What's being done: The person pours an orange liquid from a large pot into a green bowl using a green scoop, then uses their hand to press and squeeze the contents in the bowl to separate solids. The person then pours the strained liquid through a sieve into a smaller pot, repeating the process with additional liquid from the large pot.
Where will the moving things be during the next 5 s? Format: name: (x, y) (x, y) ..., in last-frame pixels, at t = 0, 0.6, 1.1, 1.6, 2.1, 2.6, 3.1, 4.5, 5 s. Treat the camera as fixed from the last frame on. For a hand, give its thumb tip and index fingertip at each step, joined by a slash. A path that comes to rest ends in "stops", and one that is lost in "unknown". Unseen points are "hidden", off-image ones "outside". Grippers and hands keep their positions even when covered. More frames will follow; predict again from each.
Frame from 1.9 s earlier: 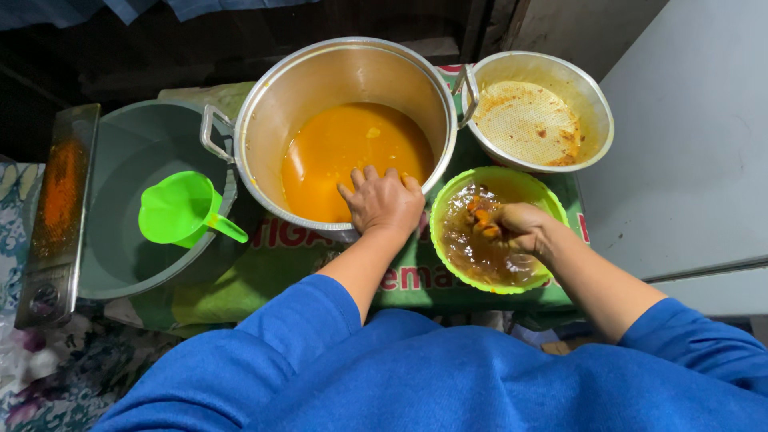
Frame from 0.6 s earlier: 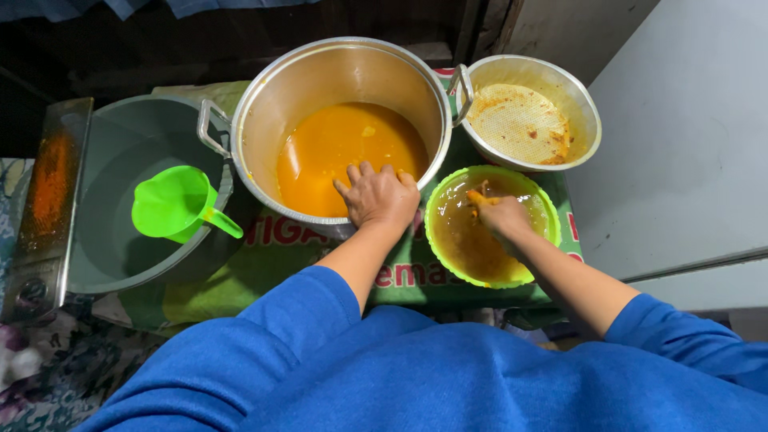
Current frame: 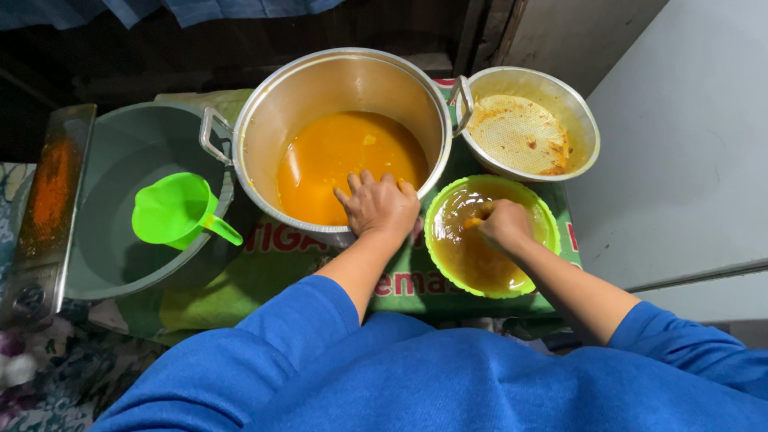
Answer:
right hand: (471, 225)/(477, 217) (463, 250)/(457, 231) (467, 271)/(477, 268) (468, 252)/(468, 257) (478, 220)/(487, 235) (482, 213)/(472, 220) (486, 226)/(475, 225) (488, 216)/(493, 227) (455, 244)/(467, 208)

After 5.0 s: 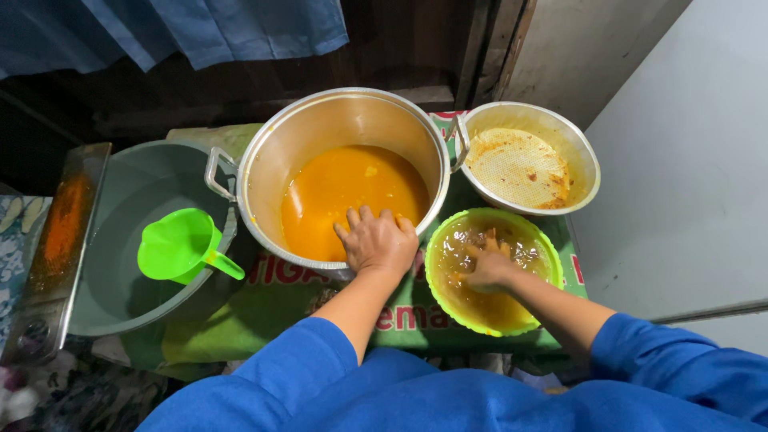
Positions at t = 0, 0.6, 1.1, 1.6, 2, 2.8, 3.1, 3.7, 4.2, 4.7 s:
right hand: (454, 278)/(465, 241) (468, 308)/(476, 307) (470, 266)/(459, 269) (486, 259)/(476, 263) (484, 262)/(486, 274) (486, 263)/(479, 257) (478, 251)/(482, 249) (447, 273)/(460, 235) (466, 304)/(476, 301) (475, 312)/(472, 313)

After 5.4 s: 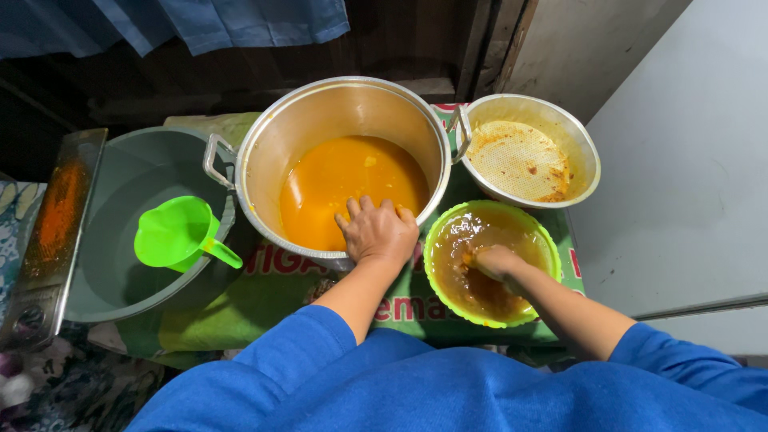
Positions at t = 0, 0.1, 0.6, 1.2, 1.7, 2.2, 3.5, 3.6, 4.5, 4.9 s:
right hand: (468, 260)/(470, 264) (475, 261)/(475, 260) (485, 256)/(491, 259) (475, 252)/(490, 250) (451, 263)/(462, 228) (462, 287)/(470, 288) (483, 259)/(475, 263) (483, 257)/(477, 262) (481, 261)/(479, 257) (471, 252)/(479, 247)

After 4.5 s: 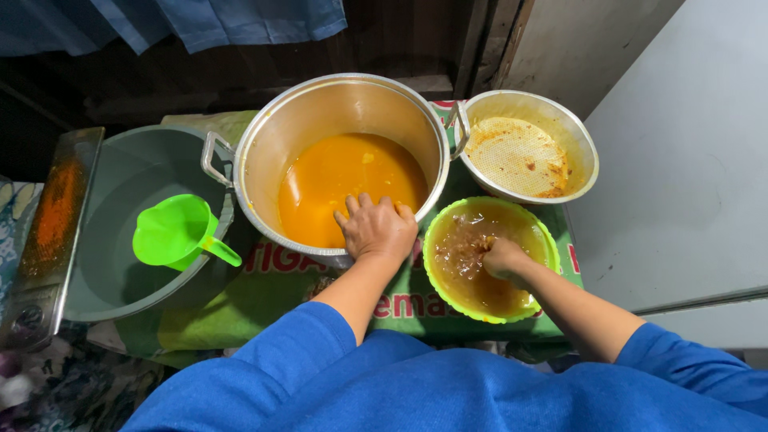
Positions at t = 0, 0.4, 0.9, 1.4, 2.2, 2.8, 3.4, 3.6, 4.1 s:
right hand: (482, 256)/(479, 252) (471, 248)/(479, 243) (450, 273)/(453, 237) (467, 290)/(479, 287) (482, 264)/(473, 263) (491, 262)/(497, 262) (490, 252)/(487, 249) (485, 251)/(475, 245) (473, 242)/(479, 237)

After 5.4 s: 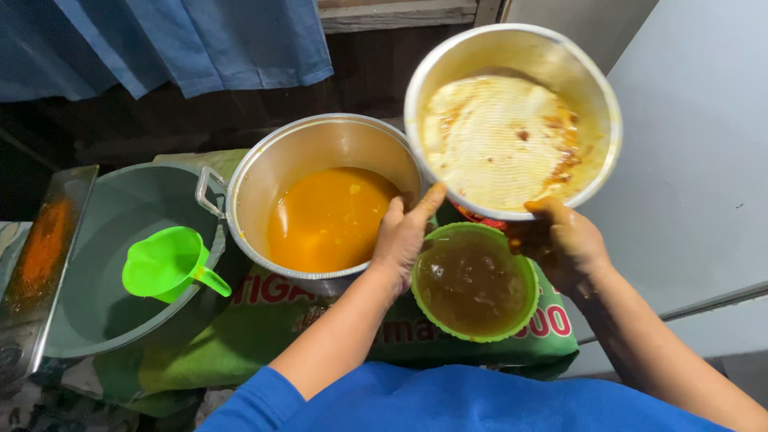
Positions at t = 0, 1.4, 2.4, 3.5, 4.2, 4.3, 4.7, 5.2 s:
round metal sieve: (512, 122) (344, 197) (380, 193) (355, 192) (350, 192) stops
green plastic scoop: (166, 264) (166, 264) (175, 244) (467, 197) (480, 251) (475, 257) (470, 267) (486, 271)
left hand: (434, 193)/(421, 199) (323, 242)/(321, 227) (341, 255)/(346, 241) (318, 233)/(322, 222) (312, 231)/(320, 226) stops
right hand: (534, 203)/(515, 213) (276, 195)/(277, 195) (179, 223)/(179, 204) (501, 207)/(519, 195) (474, 282)/(471, 266) (470, 285)/(469, 270) (486, 275)/(497, 264) (523, 275)/(532, 266)

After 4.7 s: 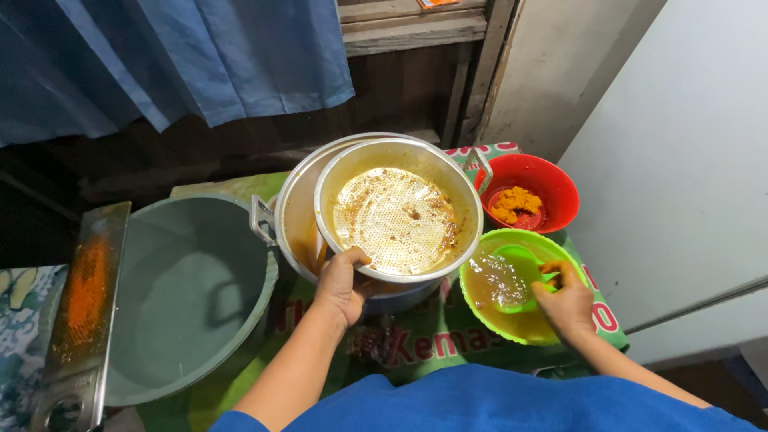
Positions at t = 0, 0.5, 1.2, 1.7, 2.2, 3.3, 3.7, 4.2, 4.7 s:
green plastic scoop: (518, 276) (534, 279) (538, 224) (519, 212) (505, 205) (483, 185) (546, 242) (540, 273) (522, 283)
right hand: (536, 283)/(545, 271) (572, 280)/(578, 270) (584, 211)/(596, 199) (560, 188)/(569, 179) (528, 175)/(544, 161) (516, 167)/(532, 154) (565, 227)/(581, 218) (533, 299)/(535, 287) (537, 299)/(548, 296)

